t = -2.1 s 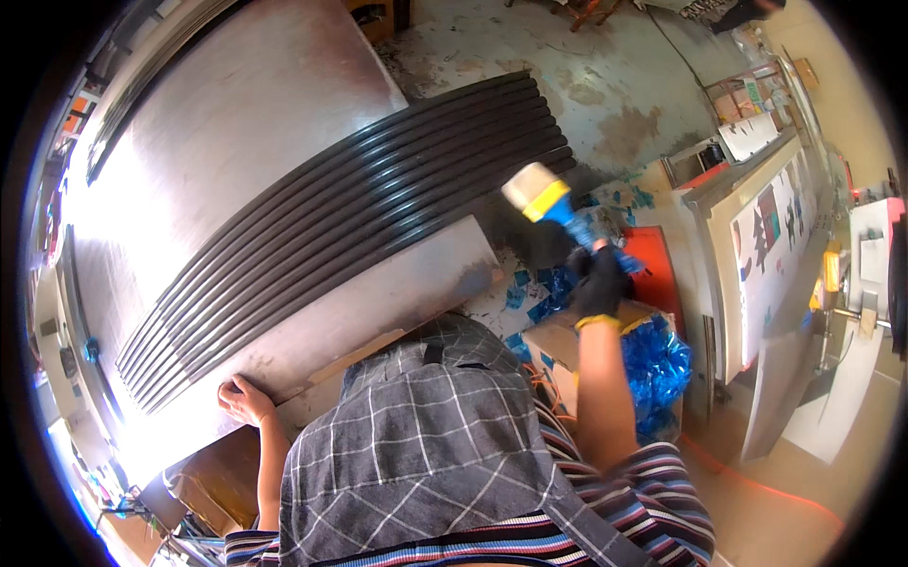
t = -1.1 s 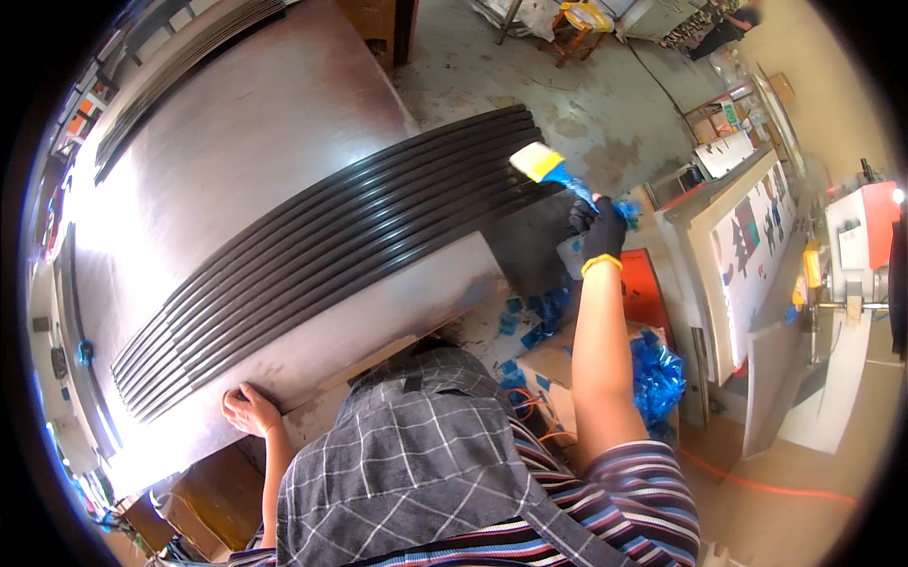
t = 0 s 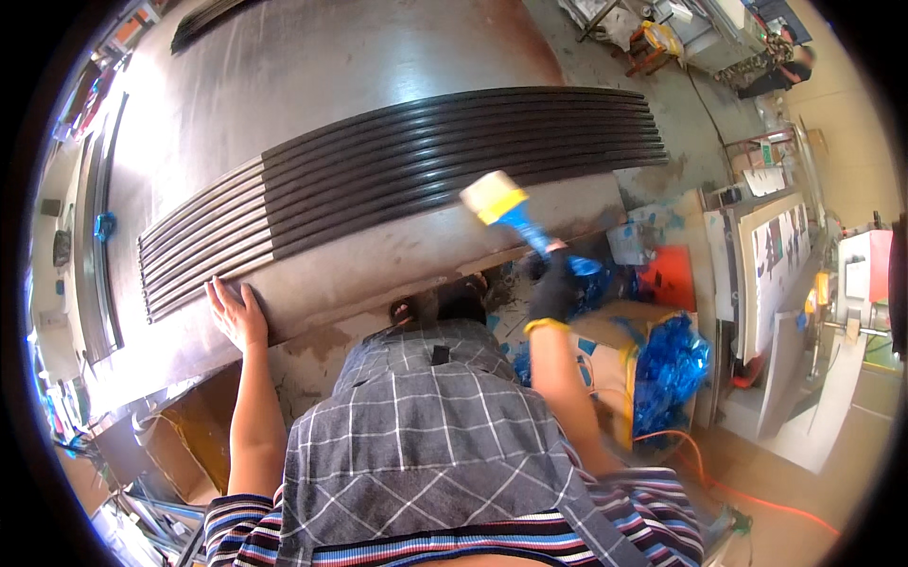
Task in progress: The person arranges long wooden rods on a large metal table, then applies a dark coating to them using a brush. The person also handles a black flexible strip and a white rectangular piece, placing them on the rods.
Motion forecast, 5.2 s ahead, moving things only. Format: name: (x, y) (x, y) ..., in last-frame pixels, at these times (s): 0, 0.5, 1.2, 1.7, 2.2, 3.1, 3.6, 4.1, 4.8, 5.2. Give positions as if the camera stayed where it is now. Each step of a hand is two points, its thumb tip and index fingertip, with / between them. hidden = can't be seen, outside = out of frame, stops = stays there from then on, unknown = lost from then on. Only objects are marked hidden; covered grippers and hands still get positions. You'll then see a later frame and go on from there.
paintbrush with blue-wrapped handle: (519, 223) (599, 196) (551, 187) (491, 168) (442, 114) (348, 182) (365, 118) (363, 157) (411, 220) (494, 209)
right hand: (562, 244)/(557, 244) (610, 212)/(606, 214) (566, 211)/(559, 215) (525, 186)/(519, 186) (458, 128)/(456, 118) (379, 186)/(372, 175) (368, 142)/(362, 130) (393, 158)/(390, 163) (443, 234)/(438, 229) (520, 237)/(515, 234)

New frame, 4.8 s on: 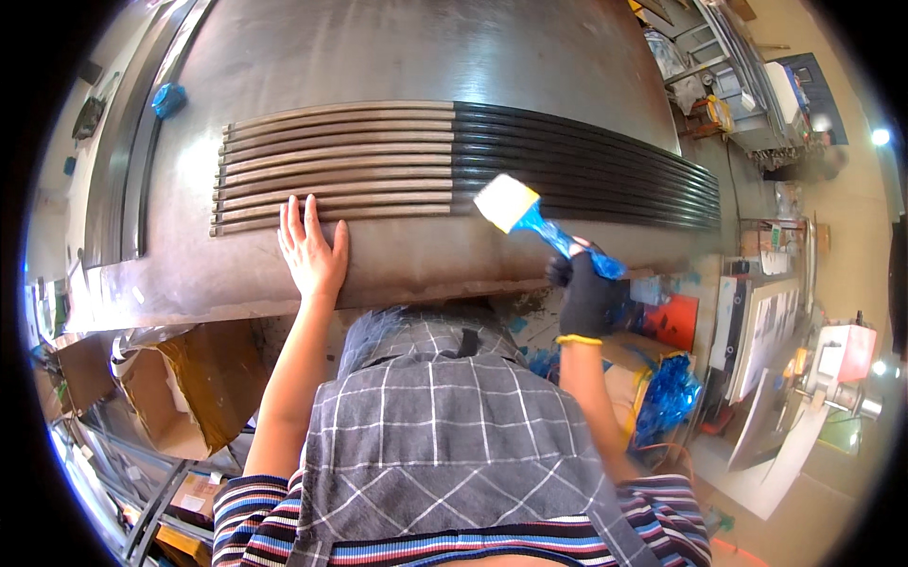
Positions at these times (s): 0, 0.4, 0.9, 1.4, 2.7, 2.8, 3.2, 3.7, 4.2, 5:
paintbrush with blue-wrapped handle: (538, 225) (601, 237) (542, 258) (623, 241) (715, 263) (715, 264) (716, 256) (700, 232) (722, 234) (715, 183)
right hand: (568, 248)/(560, 242) (618, 267)/(610, 262) (594, 279)/(585, 278) (616, 271)/(624, 260) (723, 282)/(715, 281) (719, 284)/(711, 283) (725, 280)/(718, 278) (723, 253)/(718, 254) (727, 240)/(721, 238) (720, 198)/(718, 195)

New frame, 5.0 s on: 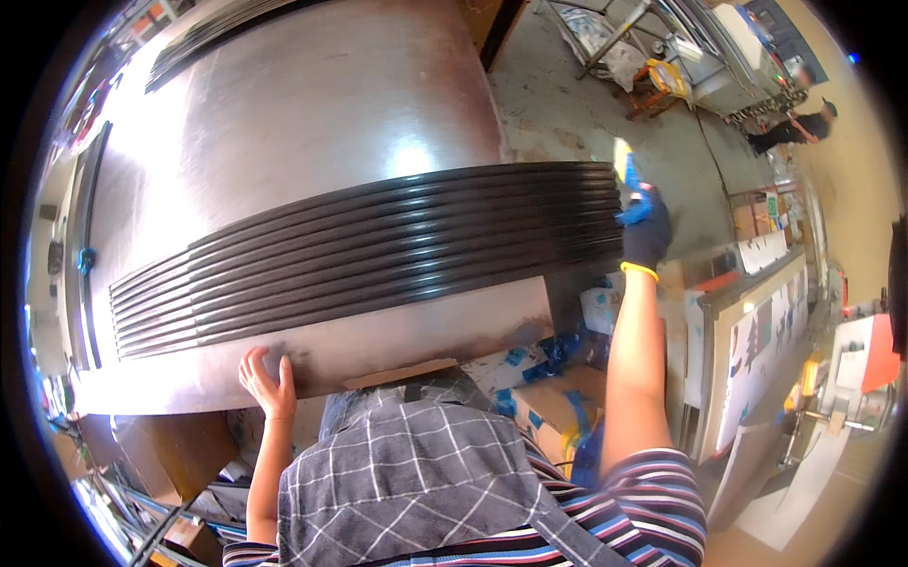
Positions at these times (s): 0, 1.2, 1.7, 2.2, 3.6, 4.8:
paintbrush with blue-wrapped handle: (630, 179) (306, 221) (236, 265) (276, 280) (462, 315) (490, 227)
right hand: (639, 199)/(638, 194) (314, 252)/(311, 240) (239, 286)/(240, 277) (300, 293)/(302, 288) (508, 338)/(502, 330) (492, 269)/(500, 249)

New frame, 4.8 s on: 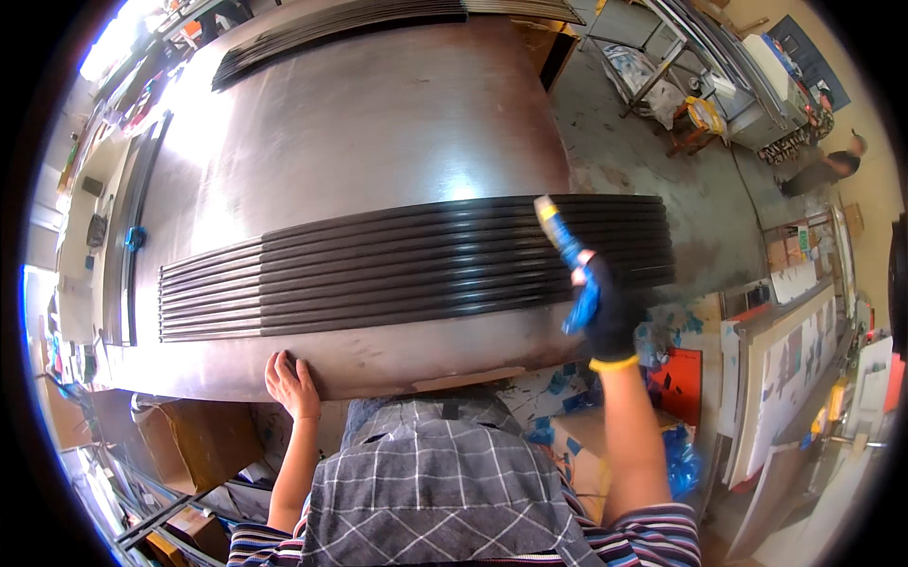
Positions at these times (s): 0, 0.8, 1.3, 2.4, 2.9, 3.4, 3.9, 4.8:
paintbrush with blue-wrapped handle: (566, 247) (309, 310) (271, 256) (241, 362) (191, 331) (76, 251) (89, 230) (93, 232)
left hand: (298, 364)/(280, 352) (228, 359)/(214, 344) (227, 354)/(211, 339) (226, 358)/(213, 339) (154, 371)/(151, 361) (147, 365)/(148, 374) (147, 380)/(148, 380) (136, 356)/(142, 350)
right hand: (567, 284)/(575, 266) (367, 319)/(360, 302) (312, 279)/(310, 262) (278, 385)/(280, 376) (210, 329)/(221, 321) (89, 239)/(87, 236) (109, 230)/(101, 223) (153, 233)/(150, 218)

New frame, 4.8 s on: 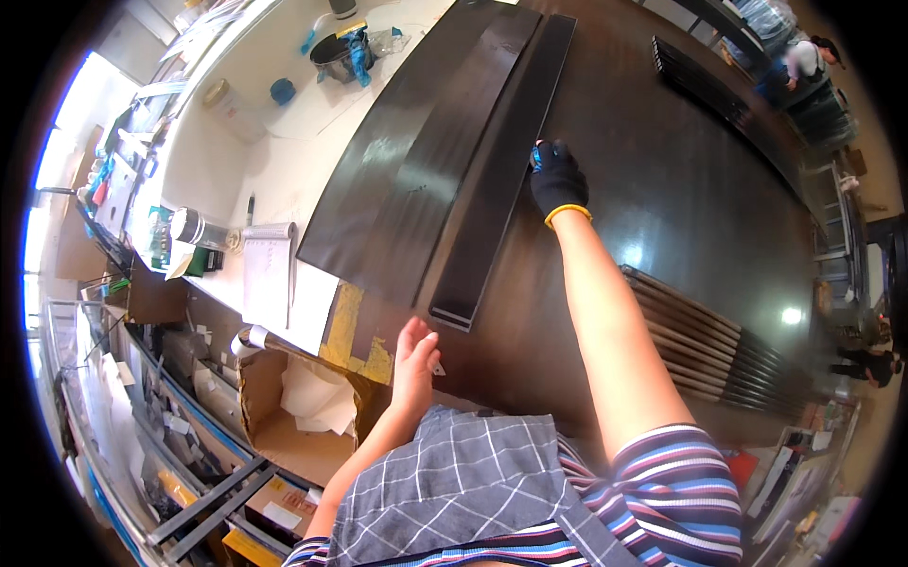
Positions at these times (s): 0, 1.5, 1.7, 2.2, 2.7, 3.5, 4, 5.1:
blue-wrapped weight: (541, 155) (562, 174) stops
bunch of black flexible strips: (506, 156) (501, 148) (501, 151) (500, 150) (488, 152) (467, 187) (631, 246) (690, 458)
left hand: (434, 334)/(420, 315) (430, 289)/(414, 269) (446, 309)/(398, 271) (450, 308)/(410, 247) (429, 285)/(402, 248) (377, 416)/(375, 368) (437, 423)/(465, 365) (688, 470)/(680, 453)
right hand: (542, 166)/(545, 142) (523, 330)/(525, 317) (524, 329)/(525, 317) (524, 329)/(526, 320) (523, 330)/(525, 319) (603, 117)/(572, 112) (765, 248)/(756, 230) (743, 486)/(745, 489)

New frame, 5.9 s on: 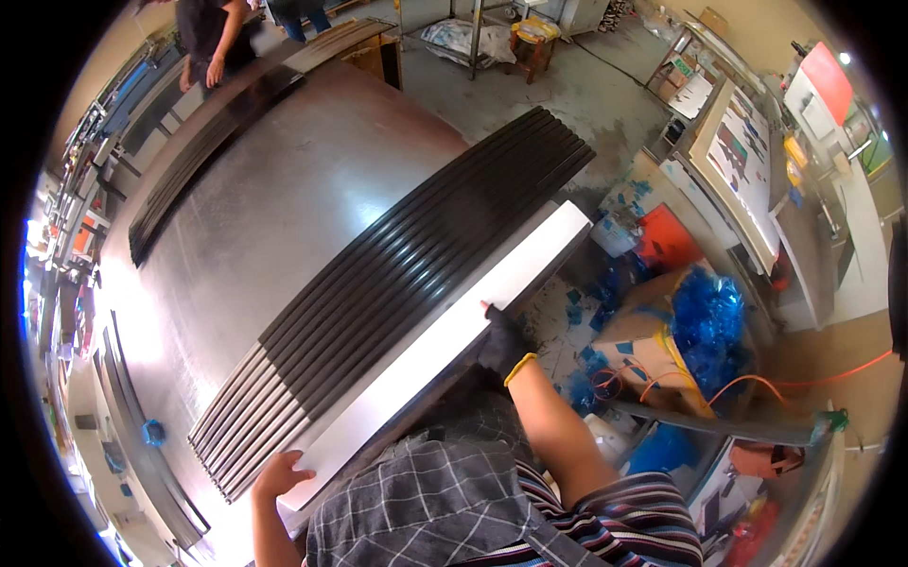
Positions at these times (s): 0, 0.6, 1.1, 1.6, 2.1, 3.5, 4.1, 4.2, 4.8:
bunch of black flexible strips: (433, 354) (454, 345) (452, 343) (453, 348) (453, 345) (440, 373) (420, 378) (412, 393) (391, 405)
white backing paper: (433, 352) (458, 337) (457, 334) (458, 339) (458, 337) (357, 461) (365, 468) (367, 487) outside
left hand: (313, 479)/(301, 463) (398, 400)/(391, 383) (554, 307)/(544, 268) (555, 307)/(542, 269) (554, 306)/(543, 268) (317, 515)/(317, 515) (374, 465)/(370, 455) (364, 490)/(362, 480) (330, 544)/(328, 542)
right hand: (484, 305)/(468, 304) (576, 224)/(574, 214) (565, 238)/(566, 222) (554, 257)/(553, 241) (565, 219)/(570, 214) (547, 253)/(559, 233) (388, 412)/(383, 400) (397, 405)/(392, 395) (393, 444)/(363, 429)

